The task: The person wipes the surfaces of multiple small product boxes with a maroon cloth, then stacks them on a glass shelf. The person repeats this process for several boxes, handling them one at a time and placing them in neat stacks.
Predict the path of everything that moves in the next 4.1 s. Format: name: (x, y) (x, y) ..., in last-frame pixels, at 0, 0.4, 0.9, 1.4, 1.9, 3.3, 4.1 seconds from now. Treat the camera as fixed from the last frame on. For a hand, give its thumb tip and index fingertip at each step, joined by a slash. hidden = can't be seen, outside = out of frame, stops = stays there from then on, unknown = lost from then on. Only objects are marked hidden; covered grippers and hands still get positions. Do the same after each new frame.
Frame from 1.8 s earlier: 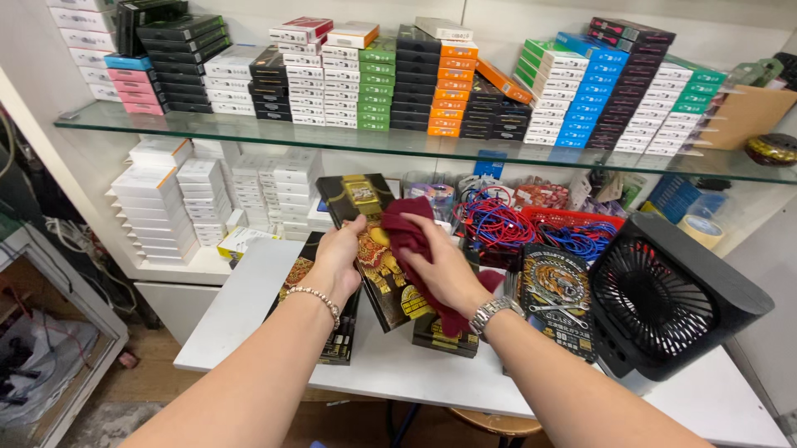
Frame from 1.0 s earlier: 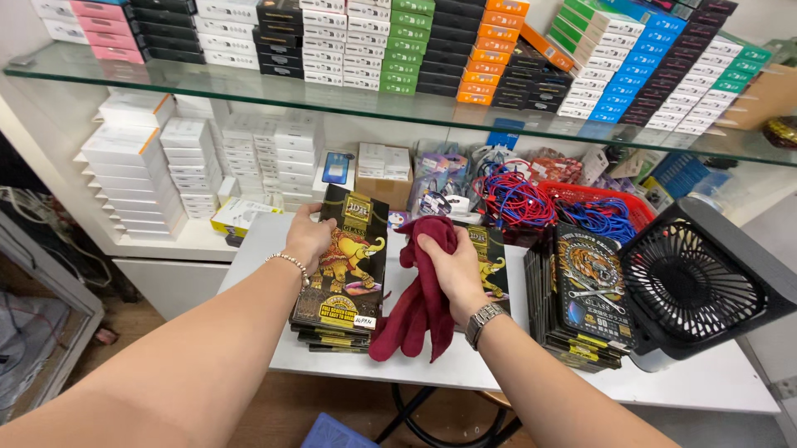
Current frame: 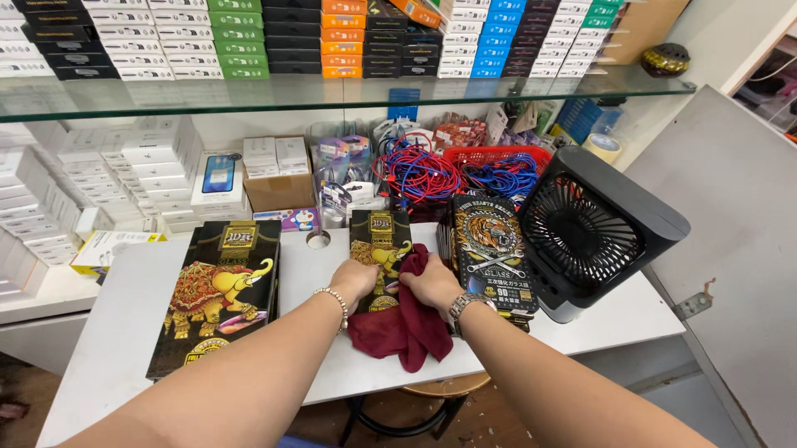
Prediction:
maroon cloth: (403, 324) (408, 327) (397, 212) (401, 254) (400, 253) (368, 287) (306, 330)
black and gold elephant box: (380, 255) (393, 254) (381, 256) (331, 302) (298, 337) (274, 240) (237, 279)
left hand: (376, 268)/(363, 275) (378, 259)/(343, 258) (363, 190)/(393, 200) (354, 254)/(348, 242) (347, 273)/(350, 257) (217, 201)/(246, 218) (221, 253)/(193, 239)
right hand: (400, 277)/(426, 260) (401, 284)/(424, 267) (376, 220)/(398, 182) (394, 183)/(413, 161) (425, 181)/(440, 172) (388, 239)/(404, 216) (270, 279)/(287, 253)

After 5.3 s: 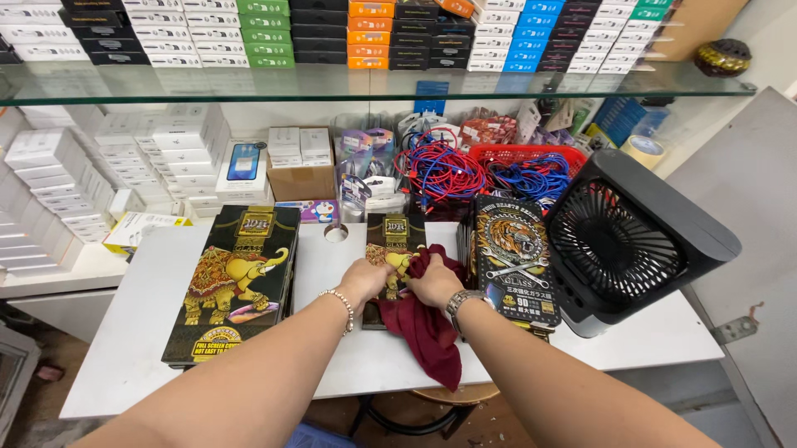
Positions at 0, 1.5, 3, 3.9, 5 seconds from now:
maroon cloth: (425, 321) (359, 200) (427, 306) (354, 306) (404, 311)
black and gold elephant box: (394, 264) (334, 317) (304, 256) (242, 281) (220, 282)
black and gold elephant box: hidden hidden (382, 331) hidden (377, 239)
left hand: (391, 265)/(377, 276) (368, 245)/(374, 220) (231, 205)/(268, 225) (231, 234)/(211, 215) (384, 231)/(399, 240)
right hand: (406, 283)/(434, 259) (366, 161)/(380, 121) (413, 222)/(430, 207) (340, 240)/(356, 232) (389, 263)/(398, 244)

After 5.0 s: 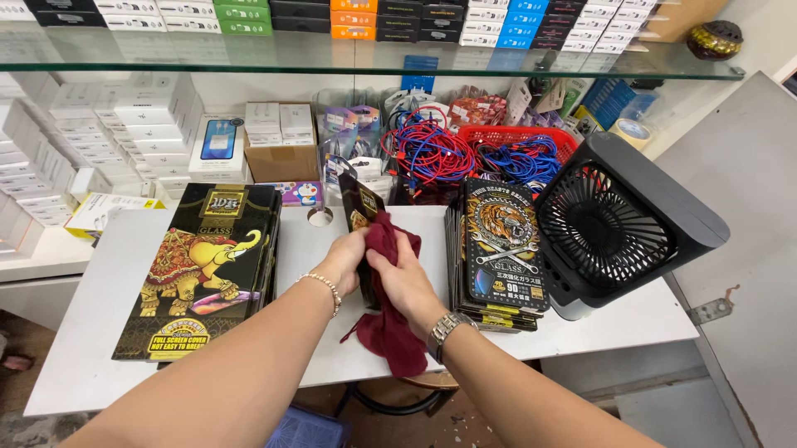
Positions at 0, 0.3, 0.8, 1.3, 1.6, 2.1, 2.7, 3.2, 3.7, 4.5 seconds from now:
maroon cloth: (390, 305) (398, 265) (413, 141) (432, 203) (399, 260) (359, 197) (370, 250) (395, 283) (389, 251) (389, 251)
black and gold elephant box: (364, 230) (354, 227) (333, 231) (361, 253) (299, 193) (294, 204) (290, 208) (235, 236) (229, 256) (210, 257)
left hand: (370, 222)/(386, 231) (349, 173)/(359, 196) (349, 218)/(348, 194) (368, 222)/(372, 209) (283, 145)/(294, 144) (263, 147)/(288, 143) (240, 194)/(268, 206) (194, 180)/(206, 195) (222, 212)/(201, 206) (193, 220)/(212, 245)
right hand: (374, 256)/(385, 236) (359, 198)/(390, 167) (418, 98)/(421, 80) (442, 129)/(443, 120) (387, 211)/(404, 190) (342, 235)/(351, 190) (370, 232)/(388, 201) (362, 236)/(373, 217) (257, 263)/(272, 250) (276, 227)/(295, 243)

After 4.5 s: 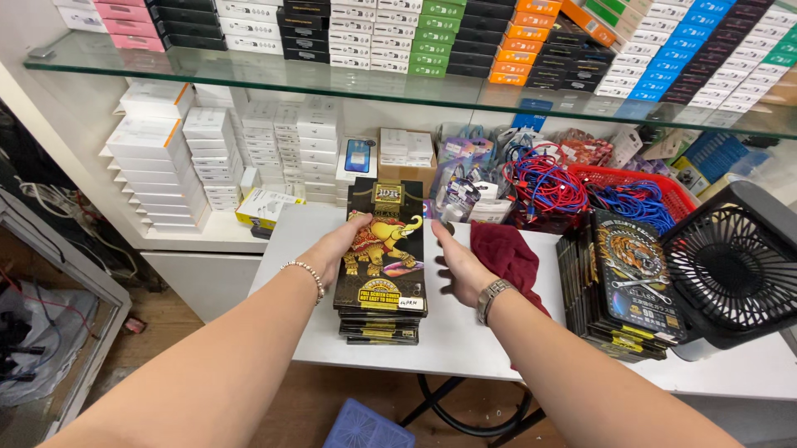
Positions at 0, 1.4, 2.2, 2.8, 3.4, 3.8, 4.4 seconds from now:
maroon cloth: (506, 261) (643, 295) (565, 274) (535, 236) (573, 248) (594, 215) (617, 259)
black tiger-print box: (636, 275) (656, 245) (571, 211) (558, 286) (563, 274) (563, 252) (536, 199)
left hand: (369, 214)/(369, 238) (645, 247)/(616, 255) (553, 181)/(600, 202) (517, 181)/(563, 200) (528, 175)/(578, 204) (526, 175)/(563, 195) (472, 197)/(494, 197)
right hand: (433, 228)/(433, 246) (664, 289)/(702, 268) (594, 247)/(621, 206) (548, 221)/(569, 178) (605, 232)/(620, 198) (617, 192)/(626, 173) (705, 246)/(700, 230)

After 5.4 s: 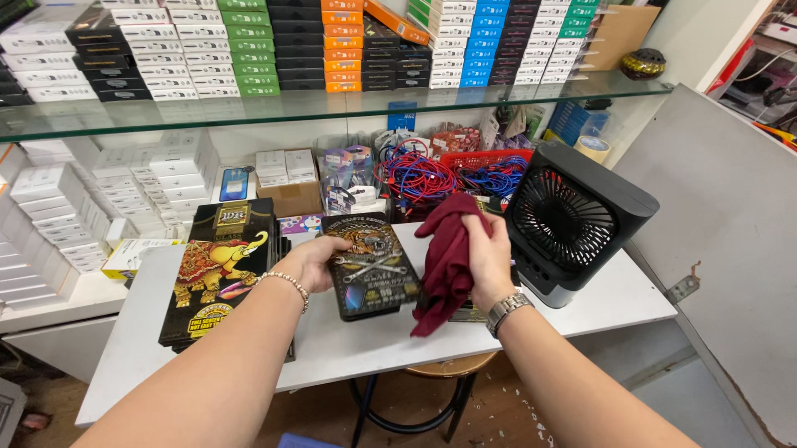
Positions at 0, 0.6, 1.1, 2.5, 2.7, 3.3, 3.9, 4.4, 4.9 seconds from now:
maroon cloth: (446, 261) (460, 276) (516, 261) (465, 216) (433, 224) (435, 234) (421, 245) (471, 269) (503, 274)
black tiger-print box: (370, 264) (372, 271) (380, 292) (380, 292) (380, 292) (380, 292) (380, 292) (380, 292) hidden
black and gold elephant box: (483, 243) (483, 243) (483, 243) (452, 267) (423, 266) (414, 244) (392, 215) (360, 266) (380, 266)
left hand: (347, 241)/(356, 244) (350, 267)/(340, 260) (420, 230)/(419, 233) (435, 205)/(441, 216) (417, 196)/(434, 210) (397, 184)/(411, 197) (382, 182)/(389, 185) (351, 259)/(329, 243) (360, 262)/(338, 253)
right hand: (471, 211)/(470, 211) (481, 226)/(472, 226) (539, 212)/(522, 218) (443, 195)/(457, 162) (427, 211)/(436, 177) (414, 199)/(428, 164) (425, 257)/(421, 214) (500, 230)/(495, 223) (517, 231)/(501, 239)

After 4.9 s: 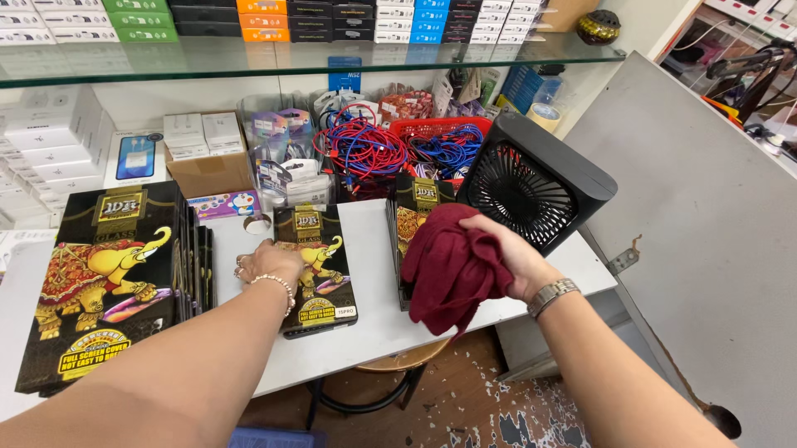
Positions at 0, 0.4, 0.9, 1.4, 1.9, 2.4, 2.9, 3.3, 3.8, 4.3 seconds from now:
maroon cloth: (452, 268) (465, 275) (439, 239) (419, 196) (337, 231) (284, 258) (310, 293) (263, 242) (197, 232) (347, 261)
black and gold elephant box: (314, 266) (244, 350) stops
black and gold elephant box: (420, 224) (443, 230) (432, 250) (320, 309) (261, 275) (211, 254) (156, 226) (137, 233) (45, 191) (128, 211)
left hand: (298, 254)/(271, 245) (423, 229)/(412, 243) (398, 188)/(423, 207) (376, 247)/(379, 229) (292, 183)/(317, 190) (242, 171)/(293, 192) (227, 157)/(248, 157) (183, 147)/(286, 174) (103, 135)/(226, 150) (185, 158)/(228, 166)
right hand: (467, 221)/(450, 229) (461, 247)/(480, 221) (425, 221)/(426, 176) (418, 150)/(430, 122) (334, 229)/(350, 186) (284, 237)/(281, 186) (301, 243)/(323, 205) (238, 213)/(248, 164) (173, 228)/(176, 158) (322, 245)/(332, 198)

